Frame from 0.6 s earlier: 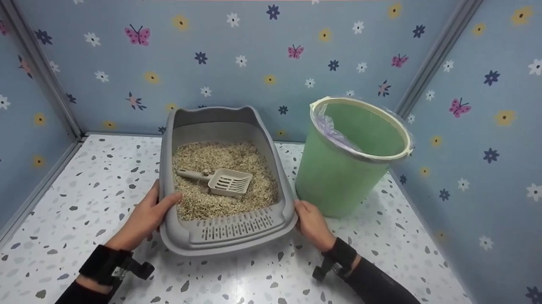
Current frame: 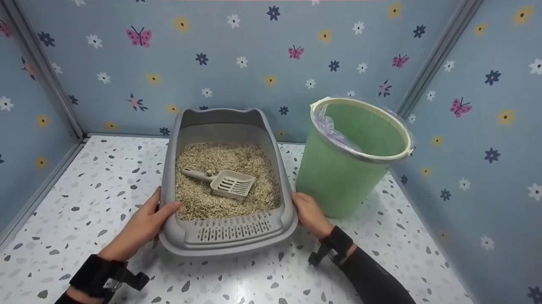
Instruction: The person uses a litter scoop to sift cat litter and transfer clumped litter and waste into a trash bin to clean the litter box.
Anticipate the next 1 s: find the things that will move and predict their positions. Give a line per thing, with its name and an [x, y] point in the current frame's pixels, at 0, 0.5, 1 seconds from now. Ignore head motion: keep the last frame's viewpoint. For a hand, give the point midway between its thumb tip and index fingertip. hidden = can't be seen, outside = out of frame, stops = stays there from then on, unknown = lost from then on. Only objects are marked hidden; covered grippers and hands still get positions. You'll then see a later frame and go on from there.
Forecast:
right hand: [284, 193] [287, 201] [287, 203]

